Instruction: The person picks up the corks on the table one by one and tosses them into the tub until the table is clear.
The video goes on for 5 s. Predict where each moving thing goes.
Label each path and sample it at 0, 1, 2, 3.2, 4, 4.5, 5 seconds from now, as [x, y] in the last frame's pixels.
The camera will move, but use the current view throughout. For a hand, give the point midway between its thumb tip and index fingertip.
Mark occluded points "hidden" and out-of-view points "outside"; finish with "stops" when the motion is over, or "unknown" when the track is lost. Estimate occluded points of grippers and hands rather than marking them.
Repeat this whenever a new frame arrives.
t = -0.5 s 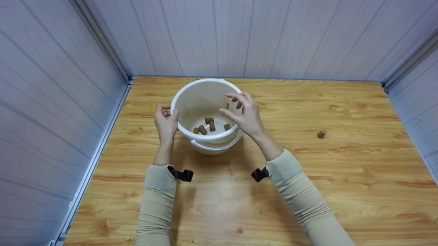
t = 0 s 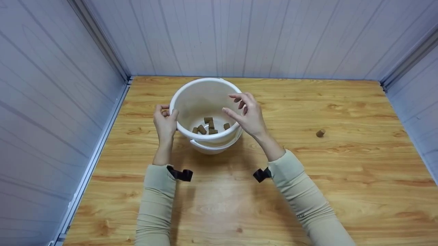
right hand: [224, 102] [244, 104] [273, 112] [306, 118] [321, 126] [321, 130] [319, 130]

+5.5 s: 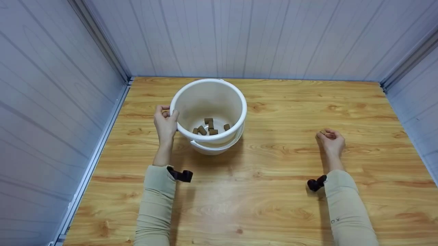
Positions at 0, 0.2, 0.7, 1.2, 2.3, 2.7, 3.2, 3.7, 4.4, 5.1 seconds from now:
brown cork: [321, 133] [321, 133] [321, 133] [319, 132] [301, 119] [293, 115] [284, 111] [272, 108] [254, 102] [233, 102]
right hand: [319, 130] [319, 131] [320, 131] [318, 129] [299, 117] [291, 114] [282, 110] [271, 107] [252, 99] [230, 101]

